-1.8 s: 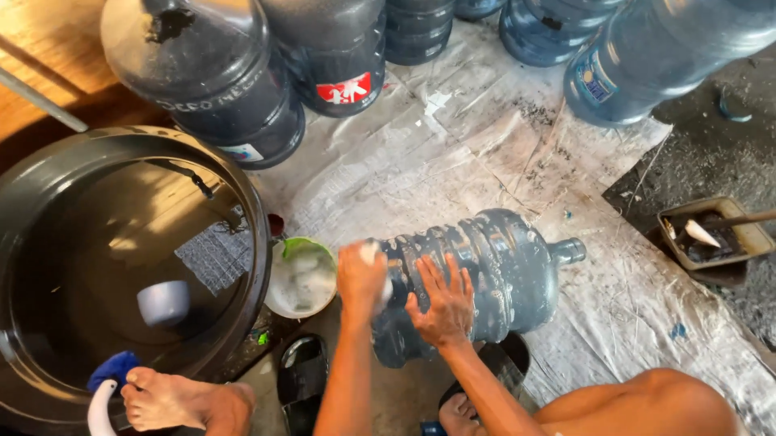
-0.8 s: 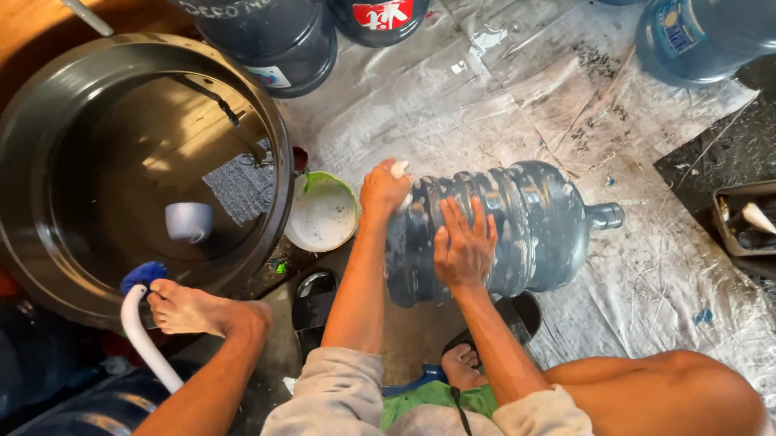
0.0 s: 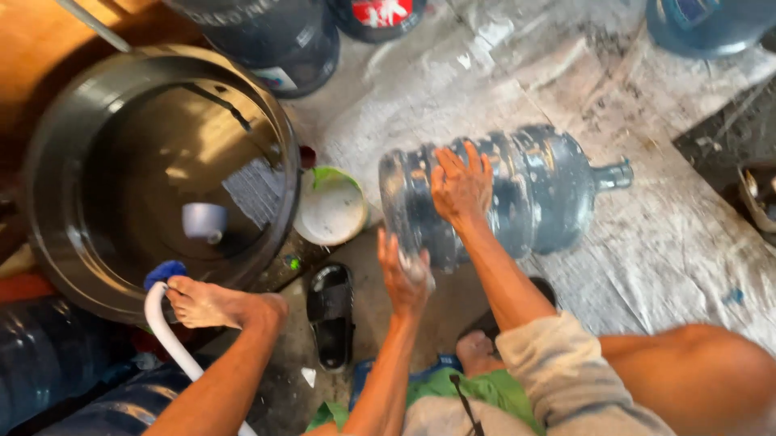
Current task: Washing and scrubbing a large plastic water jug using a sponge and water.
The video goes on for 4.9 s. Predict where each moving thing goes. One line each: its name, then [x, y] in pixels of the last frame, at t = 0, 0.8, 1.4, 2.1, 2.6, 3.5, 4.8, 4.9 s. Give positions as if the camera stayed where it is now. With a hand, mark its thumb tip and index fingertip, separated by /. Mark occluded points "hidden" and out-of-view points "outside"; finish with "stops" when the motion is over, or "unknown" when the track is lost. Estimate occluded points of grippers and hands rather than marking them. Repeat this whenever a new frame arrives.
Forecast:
large clear blue plastic water jug: [492, 196] [488, 201] [486, 229] [481, 229] [483, 220] [539, 197] [537, 237] [534, 232]
white soapy sponge: [415, 269] [405, 204] [384, 256] [426, 270] [466, 288] [492, 194] [496, 227] [491, 220]
left hand: [425, 251]/[395, 236] [417, 197]/[395, 173] [401, 244]/[383, 219] [434, 256]/[422, 234] [474, 289]/[474, 258] [505, 202]/[511, 161] [510, 233]/[506, 200] [487, 223]/[485, 192]
right hand: [439, 169]/[437, 152] [457, 160]/[448, 145] [624, 212]/[616, 210] [620, 214]/[618, 214] [626, 216]/[615, 217] [683, 220]/[717, 201] [733, 259]/[745, 235] [732, 258]/[740, 236]

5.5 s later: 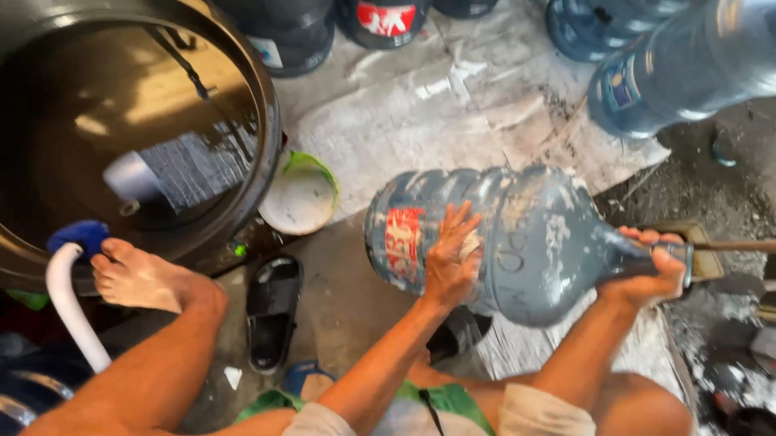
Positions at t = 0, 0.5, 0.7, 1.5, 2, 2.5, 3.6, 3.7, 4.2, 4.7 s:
large clear blue plastic water jug: [500, 242] [500, 229] [499, 234] [503, 230] [492, 248] [498, 227] [496, 221] [503, 218] [488, 222] [493, 238]
white soapy sponge: [468, 246] [482, 242] [426, 237] [416, 222] [409, 212] [420, 246] [480, 204] [478, 270] [467, 238] [405, 200]
left hand: [477, 249]/[478, 216] [481, 236]/[486, 202] [428, 222]/[423, 209] [397, 192]/[399, 178] [417, 208]/[419, 192] [424, 237]/[420, 212] [490, 200]/[491, 177] [486, 258]/[490, 236] [466, 223]/[479, 201] [416, 193]/[418, 182]
right hand: [660, 256]/[663, 241] [664, 234]/[666, 230] [664, 253]/[665, 245] [664, 251]/[663, 240] [650, 248]/[667, 240] [657, 236]/[657, 230] [662, 225]/[664, 217] [669, 221]/[671, 215] [654, 222]/[654, 211] [654, 234]/[639, 221]

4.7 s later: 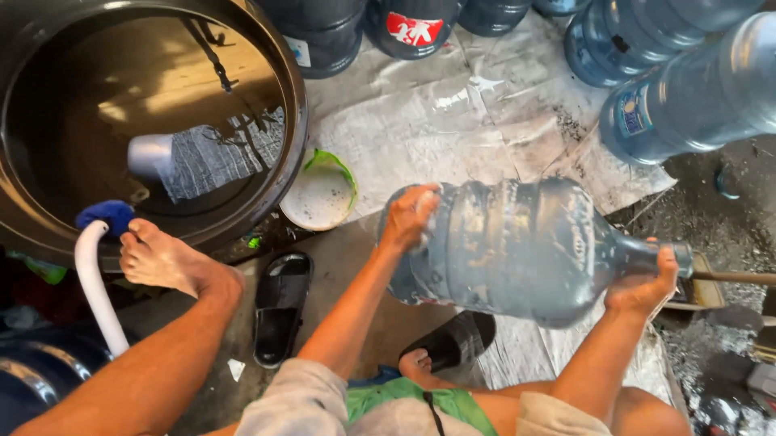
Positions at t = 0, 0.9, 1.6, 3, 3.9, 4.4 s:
large clear blue plastic water jug: [507, 249] [512, 225] [503, 229] [484, 245] [487, 231] [466, 215]
white soapy sponge: [423, 206] [443, 269] [437, 251] [369, 241] [407, 195] [399, 277]
left hand: [435, 200]/[437, 190] [445, 272]/[442, 243] [439, 250]/[444, 224] [384, 233]/[374, 221] [407, 189]/[407, 177] [393, 256]/[393, 256]
right hand: [667, 255]/[652, 242] [643, 219]/[660, 245] [637, 218]/[653, 245] [594, 261]/[580, 262] [453, 208]/[465, 188] [446, 192]/[453, 176]

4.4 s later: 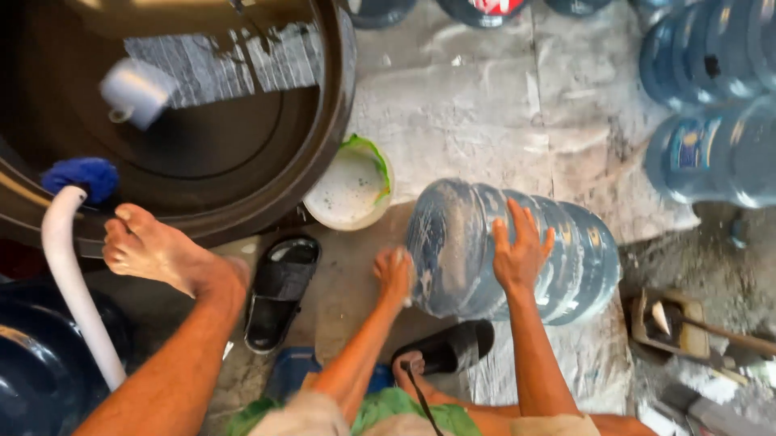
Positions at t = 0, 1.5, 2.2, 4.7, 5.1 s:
large clear blue plastic water jug: [512, 252] [528, 260] [516, 256] [560, 259] [559, 266]
white soapy sponge: [407, 279] [467, 196] [459, 181] [504, 232] [494, 249]
left hand: [406, 256]/[404, 253] [467, 168]/[468, 167] [459, 175]/[456, 180] [501, 231]/[488, 202] [495, 243]/[481, 210]
right hand: [496, 221]/[507, 202] [506, 227]/[515, 207] [504, 239]/[514, 220] outside outside

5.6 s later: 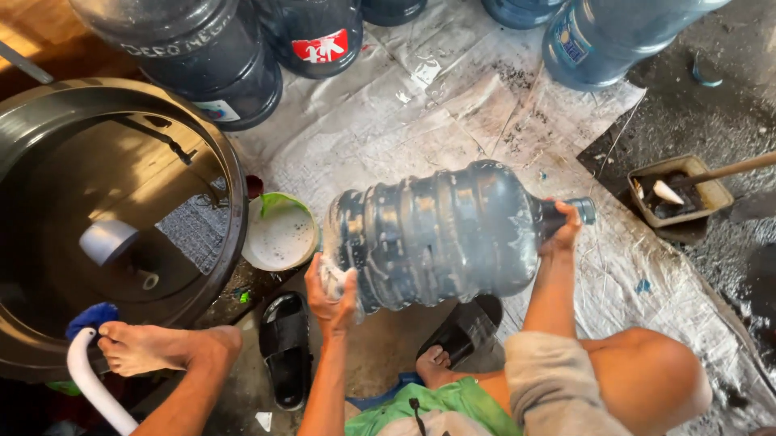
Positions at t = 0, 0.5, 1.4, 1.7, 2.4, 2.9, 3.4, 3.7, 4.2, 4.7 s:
large clear blue plastic water jug: [439, 235] [433, 247] [405, 191] [382, 193] [422, 202] [460, 208] [446, 219] [452, 219] [436, 212] [452, 187]
white soapy sponge: [333, 279] [399, 177] [306, 232] [285, 244] stops
dark rectangular scouring pad: hidden hidden hidden hidden [364, 211] [449, 168] [407, 137] [401, 154] [399, 169] [416, 243]
left hand: [356, 275]/[320, 256] [408, 184]/[412, 162] [287, 213]/[289, 225] [307, 246]/[301, 255] [383, 225]/[359, 190] [459, 169]/[448, 133] [423, 152]/[410, 123] [417, 172]/[401, 138] [413, 189]/[398, 148] [426, 241]/[393, 204]
right hand: [555, 207]/[554, 204] [512, 222]/[530, 198] [441, 158]/[455, 141] [404, 169]/[422, 150] [444, 172]/[466, 146] [527, 189]/[552, 166] [497, 197]/[525, 182] [503, 201]/[531, 188] [459, 190]/[480, 175] [502, 174]/[519, 167]

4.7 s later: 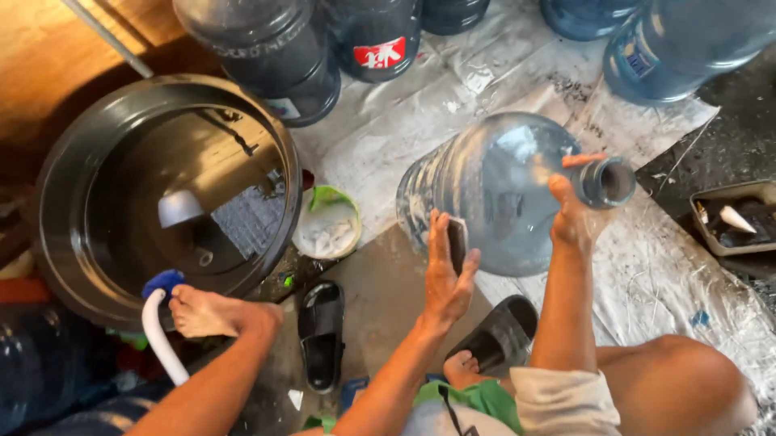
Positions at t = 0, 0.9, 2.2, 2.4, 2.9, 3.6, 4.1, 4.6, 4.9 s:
large clear blue plastic water jug: [497, 194] [479, 240] [464, 201] [464, 188] [464, 200] [456, 186] [443, 176] stops
dark rectangular scouring pad: [457, 245] [425, 208] [456, 130] [477, 233] [451, 239] [432, 166] [452, 225] [440, 212] [503, 164]
left hand: [468, 244]/[438, 205] [436, 225]/[415, 176] [464, 160]/[464, 125] [479, 238]/[494, 207] [460, 235]/[438, 199] [447, 186]/[434, 154] [457, 230]/[453, 190] [436, 159]/[435, 125] [491, 136]/[473, 112]
right hand: [549, 185]/[567, 179] [585, 226]/[601, 207] [561, 165]/[571, 169] [563, 143]/[577, 146] [560, 158]/[569, 165] [444, 137]/[477, 116] [451, 153]/[476, 113] [404, 238]/[453, 180] [467, 186]/[523, 145]

